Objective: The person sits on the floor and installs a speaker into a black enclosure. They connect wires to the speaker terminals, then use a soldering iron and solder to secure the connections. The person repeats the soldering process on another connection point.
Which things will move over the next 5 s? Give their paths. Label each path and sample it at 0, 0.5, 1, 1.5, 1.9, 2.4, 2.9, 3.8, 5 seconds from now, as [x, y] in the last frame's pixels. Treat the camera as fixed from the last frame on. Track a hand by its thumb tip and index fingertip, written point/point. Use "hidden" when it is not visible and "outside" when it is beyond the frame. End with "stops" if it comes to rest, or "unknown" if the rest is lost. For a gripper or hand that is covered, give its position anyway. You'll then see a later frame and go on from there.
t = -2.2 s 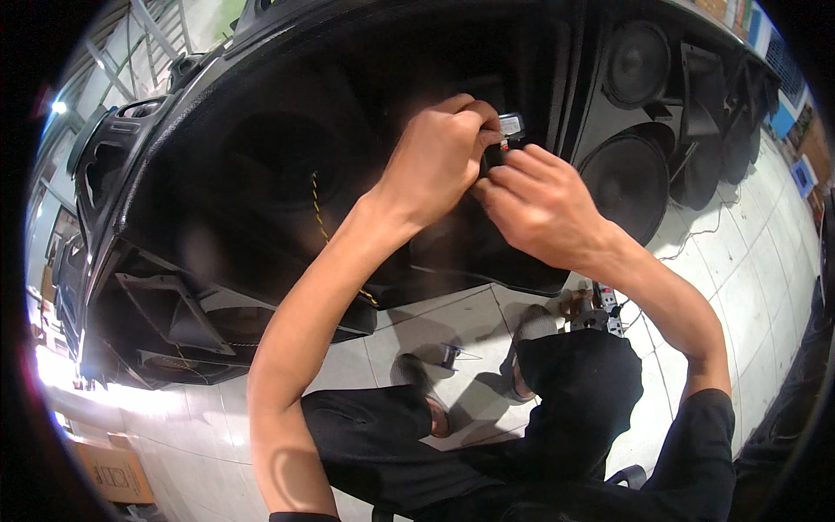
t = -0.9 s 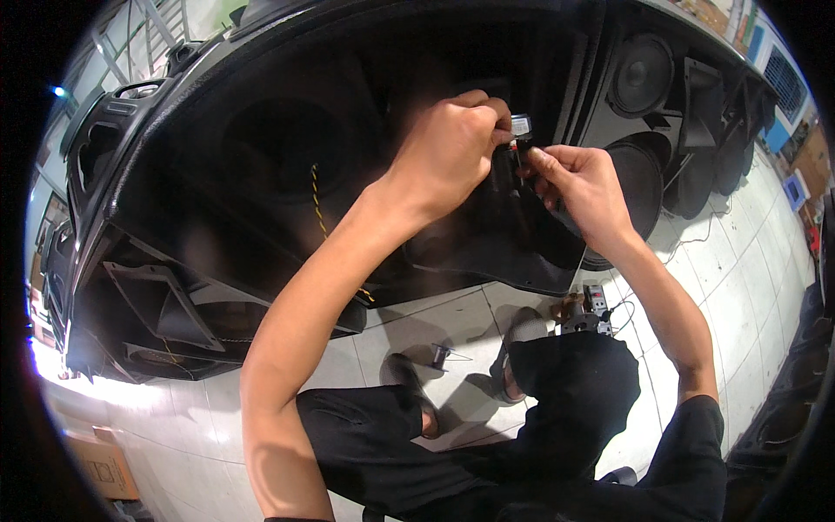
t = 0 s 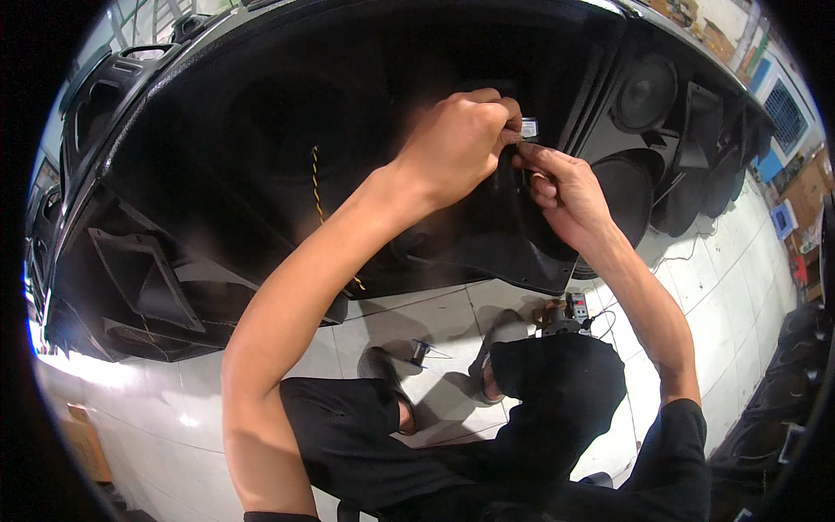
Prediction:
white twisted wire: [518, 142] [512, 135] [464, 126] [463, 128] [459, 129] stops
left hand: [505, 133]/[507, 126] [500, 122]/[499, 104] [509, 155]/[511, 153] [513, 156]/[514, 158] [508, 155]/[516, 161] [509, 155]/[514, 159] [515, 160]/[511, 157] [509, 155]/[510, 158] [511, 173]/[501, 164]
right hand: [535, 146]/[516, 148] [546, 136]/[538, 110] [570, 255]/[579, 217] [529, 299]/[541, 244] [539, 286]/[529, 254] [533, 284]/[523, 256] [542, 279]/[523, 255] [531, 287]/[523, 255] [535, 291]/[539, 253]

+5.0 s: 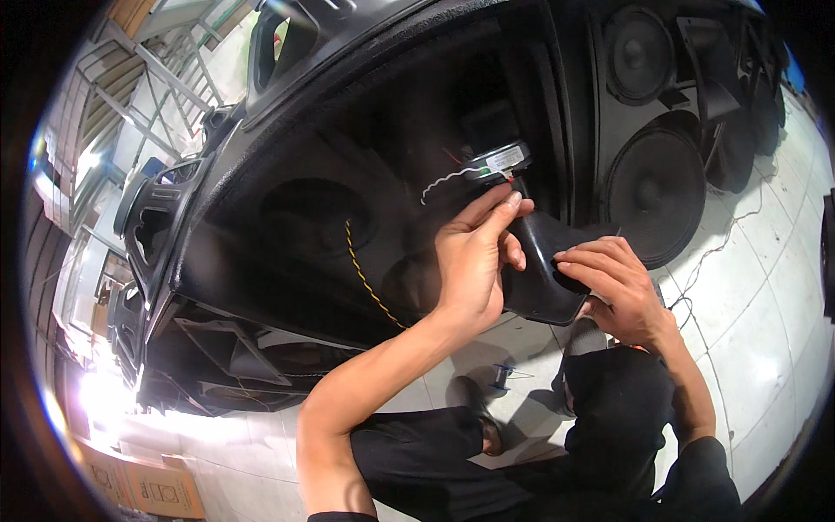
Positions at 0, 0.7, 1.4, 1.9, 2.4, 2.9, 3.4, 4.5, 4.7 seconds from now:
blue solder spool: [502, 376] [502, 376] [502, 376] [441, 379] [425, 342] [428, 267] [453, 248] [448, 236] [446, 237]
orange and grey soldering iron: hidden hidden hidden [630, 359] [636, 350] [741, 315] [637, 222] [612, 208] [612, 207]
left hand: [512, 197]/[509, 186] [425, 276]/[439, 271] [500, 374]/[504, 364] [415, 380]/[419, 362] [374, 362]/[404, 323] [400, 256]/[417, 227] [451, 255]/[446, 221] [462, 264]/[442, 227] [463, 263]/[443, 226]
right hand: [574, 304]/[563, 267] [643, 283]/[656, 238] [669, 360]/[669, 348] [672, 373]/[672, 359] [638, 375]/[630, 360] [755, 361]/[750, 331] [685, 254]/[668, 226] [658, 230]/[636, 208] [658, 228]/[636, 207]

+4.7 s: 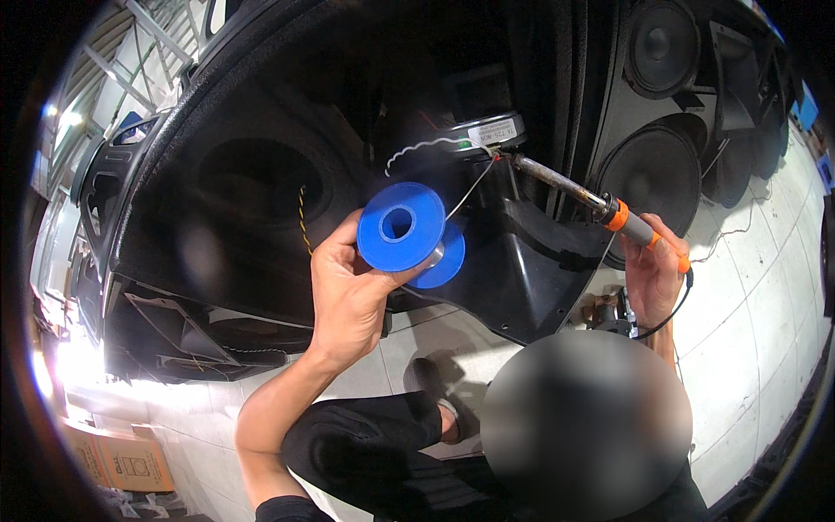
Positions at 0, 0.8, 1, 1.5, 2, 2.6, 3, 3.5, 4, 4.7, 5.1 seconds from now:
orange and grey soldering iron: [611, 211] [608, 212] [609, 213] [607, 214] [608, 216] [601, 222] [599, 223] stops
right hand: [658, 243]/[635, 215] [654, 242]/[631, 213] [653, 246]/[630, 216] [651, 256]/[634, 222] [649, 258]/[632, 223] [633, 272]/[628, 234] [627, 275]/[627, 236] [625, 279]/[629, 239] [621, 287]/[630, 249] stops

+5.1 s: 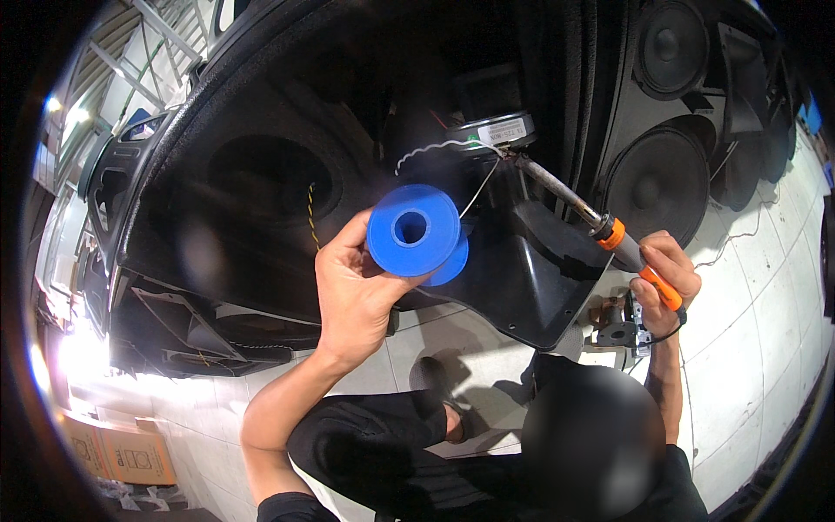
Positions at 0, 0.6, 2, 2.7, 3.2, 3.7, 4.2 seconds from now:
blue solder spool: [417, 235] hidden [399, 242] [322, 235] [349, 263] [366, 299] [426, 388]
orange and grey soldering iron: [607, 230] [606, 231] [713, 267] [675, 363] [631, 350] [626, 339] hidden
right hand: [627, 284]/[637, 247] [626, 282]/[638, 247] [727, 310]/[718, 280] [696, 375]/[688, 371] [631, 362]/[636, 352] [618, 378]/[618, 355] [704, 333]/[709, 313]

